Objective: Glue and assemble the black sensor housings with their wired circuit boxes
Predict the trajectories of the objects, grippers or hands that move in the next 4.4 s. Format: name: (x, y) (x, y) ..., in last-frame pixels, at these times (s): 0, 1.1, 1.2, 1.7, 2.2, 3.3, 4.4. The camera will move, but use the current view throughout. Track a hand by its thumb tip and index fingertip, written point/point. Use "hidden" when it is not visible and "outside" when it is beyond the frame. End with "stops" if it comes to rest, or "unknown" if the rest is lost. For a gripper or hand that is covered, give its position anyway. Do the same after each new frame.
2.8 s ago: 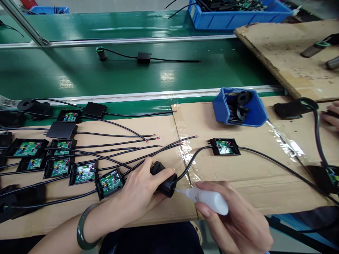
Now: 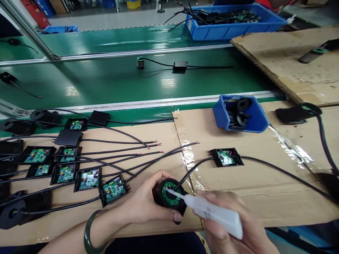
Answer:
white glue bottle: hidden (204, 215) (203, 215) (231, 150) (157, 106) (156, 103) (156, 103)
black sensor housing with wired circuit box: (169, 195) (169, 195) (169, 195) (167, 192) (160, 182) (167, 185) (168, 184)
left hand: (185, 225)/(176, 185) (183, 228)/(174, 186) (182, 229)/(175, 187) (174, 208)/(172, 182) (164, 200)/(163, 170) (184, 169)/(181, 156) (139, 134)/(147, 132)

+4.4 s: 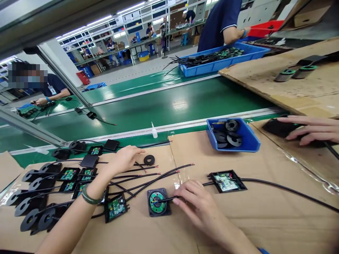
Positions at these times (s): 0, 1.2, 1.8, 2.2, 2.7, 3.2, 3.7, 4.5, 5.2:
black slotted ring cap: (149, 160) (159, 199) (159, 203) (158, 196) (159, 199) (158, 200) (160, 201) (161, 203) (163, 205)
left hand: (138, 157)/(146, 155) (162, 215)/(162, 191) (168, 223)/(161, 197) (162, 202)/(165, 188) (165, 198)/(164, 196) (160, 196)/(160, 194) (158, 191)/(162, 195) (158, 212)/(164, 188) (160, 205)/(165, 195)
right hand: (176, 197)/(174, 199) (176, 198)/(174, 196) (174, 213)/(171, 201) (165, 206)/(165, 192) (165, 206)/(164, 193) (163, 204)/(161, 189) (161, 209)/(162, 189) (163, 207)/(163, 186) (168, 211)/(167, 189)

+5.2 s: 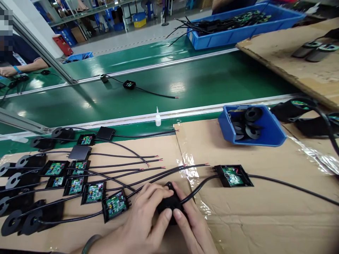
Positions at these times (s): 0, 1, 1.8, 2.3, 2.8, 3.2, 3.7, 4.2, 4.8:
left hand: (170, 210)/(175, 198) (166, 195)/(167, 200) (169, 196)/(173, 195) (168, 198)/(171, 196) (170, 201)/(169, 200) (173, 201)/(169, 198) (174, 202)/(168, 198) (174, 204)/(168, 199) (176, 201)/(168, 195)
right hand: (175, 210)/(172, 185) (170, 205)/(163, 183) (171, 205)/(164, 179) (167, 209)/(164, 179) (167, 209)/(162, 181) (168, 204)/(161, 180) (169, 206)/(161, 182) (168, 206)/(160, 181) (169, 204)/(160, 179)

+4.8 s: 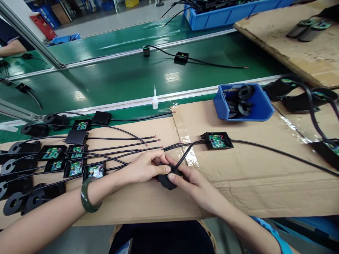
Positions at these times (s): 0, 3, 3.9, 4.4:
left hand: (173, 170)/(166, 167) (169, 180)/(166, 167) (170, 168)/(165, 170) (166, 158)/(165, 169)

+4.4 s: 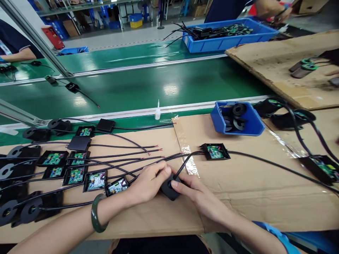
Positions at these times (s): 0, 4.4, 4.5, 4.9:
black sensor housing with wired circuit box: (268, 107) (329, 89) (318, 88) outside
right hand: (170, 180)/(160, 166) (280, 107)/(289, 100) (272, 100)/(288, 96) (302, 83)/(319, 85)

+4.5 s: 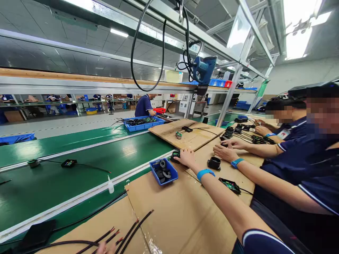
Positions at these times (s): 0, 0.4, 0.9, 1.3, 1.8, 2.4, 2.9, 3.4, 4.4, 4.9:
white glue bottle: (110, 186) (110, 186) (110, 186) (110, 186) (110, 186) (110, 186) (117, 184) outside outside outside
black sensor housing with wired circuit box: (175, 156) (181, 150) (154, 227) outside outside outside outside outside outside outside
right hand: (176, 158)/(181, 154) (178, 149)/(184, 149) (158, 243)/(153, 215) outside/(166, 239) (189, 251)/(182, 222) (120, 206)/(120, 191) (117, 186)/(114, 184) (169, 253)/(165, 252) (167, 243)/(159, 253) outside

